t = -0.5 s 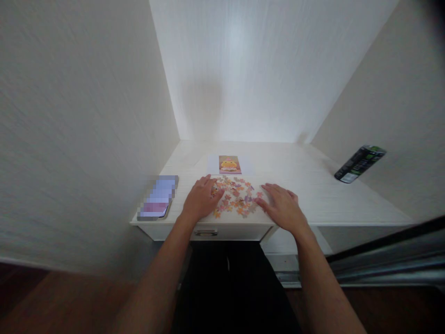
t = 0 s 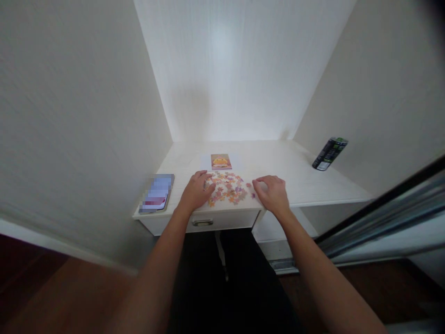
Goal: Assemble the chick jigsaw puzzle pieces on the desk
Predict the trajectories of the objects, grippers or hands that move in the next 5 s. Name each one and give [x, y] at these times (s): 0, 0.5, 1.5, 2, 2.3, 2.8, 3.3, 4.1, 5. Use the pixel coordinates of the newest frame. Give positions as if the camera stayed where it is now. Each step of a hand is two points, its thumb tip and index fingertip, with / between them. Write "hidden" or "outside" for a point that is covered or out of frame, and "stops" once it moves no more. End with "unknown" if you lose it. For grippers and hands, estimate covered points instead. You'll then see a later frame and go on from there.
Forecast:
left hand: [213, 184]/[212, 177] [209, 178]/[210, 178] [211, 261]/[206, 259] unknown

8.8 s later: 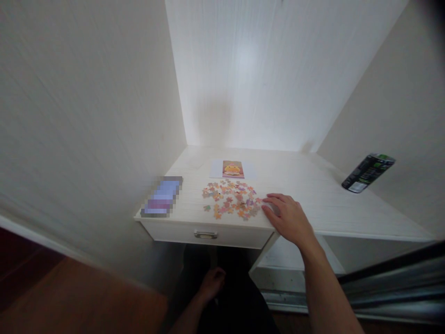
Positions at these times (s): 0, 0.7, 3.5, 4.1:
pile of colorful jigsaw pieces: [232, 199] [232, 199] [232, 197] [245, 198]
left hand: [225, 272]/[225, 276] [226, 272]/[226, 276] [233, 283]/[230, 281] [209, 231]/[212, 228]
right hand: [265, 207]/[263, 202] [265, 207]/[263, 202] [240, 211]/[238, 196] [274, 191]/[268, 184]

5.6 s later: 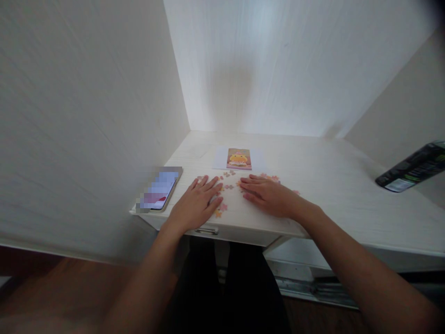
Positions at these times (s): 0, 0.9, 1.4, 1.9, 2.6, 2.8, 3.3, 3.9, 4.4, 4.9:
pile of colorful jigsaw pieces: [235, 190] [244, 192] [253, 189] [259, 193] [260, 194] [250, 193] [220, 192] [220, 194] [216, 194] [216, 194]
chick picture reference sheet: [239, 159] [239, 159] [239, 159] [239, 159] [239, 159] [239, 159] [239, 159] [239, 159] [235, 158] [259, 165]
left hand: [222, 200]/[224, 185] [220, 200]/[220, 189] [219, 198]/[217, 182] [222, 188]/[214, 174] [215, 180]/[217, 175] [212, 179]/[211, 175] [212, 180]/[210, 179] [217, 186]/[213, 174] [211, 185]/[211, 175] [212, 184]/[211, 174]
right hand: [245, 196]/[238, 186] [251, 195]/[249, 190] [234, 191]/[231, 185] [273, 197]/[280, 180] [261, 202]/[266, 178] [252, 202]/[256, 181] [218, 198]/[223, 181] [234, 165]/[228, 165] [238, 170]/[231, 166] [269, 181]/[266, 174]

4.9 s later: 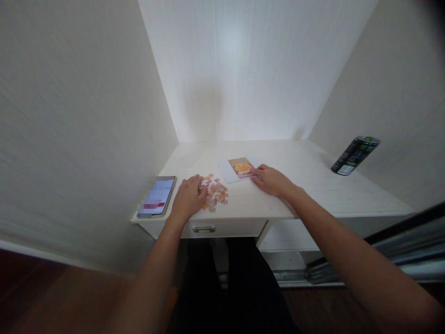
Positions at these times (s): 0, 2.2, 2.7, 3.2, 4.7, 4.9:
chick picture reference sheet: [243, 167] [267, 181] stops

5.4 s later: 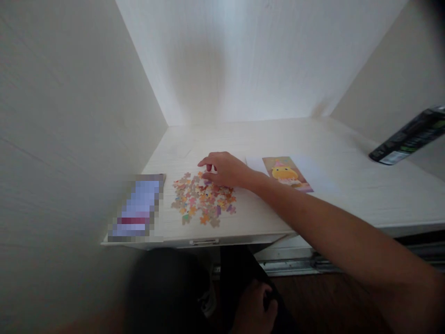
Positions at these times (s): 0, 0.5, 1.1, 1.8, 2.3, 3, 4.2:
single pink jigsaw piece: hidden hidden hidden [237, 176] [240, 189] [242, 192] [250, 193]
left hand: [274, 304]/[273, 293] [273, 302]/[273, 293] [273, 304]/[273, 293] [273, 306]/[272, 295] [274, 303]/[274, 294] [273, 294]/[275, 287] [272, 293]/[274, 287]
right hand: [206, 174]/[200, 168] [208, 174]/[202, 170] [210, 176]/[199, 170] [241, 184]/[233, 179] [246, 194]/[243, 191] [244, 197]/[244, 196] [249, 196]/[249, 193]

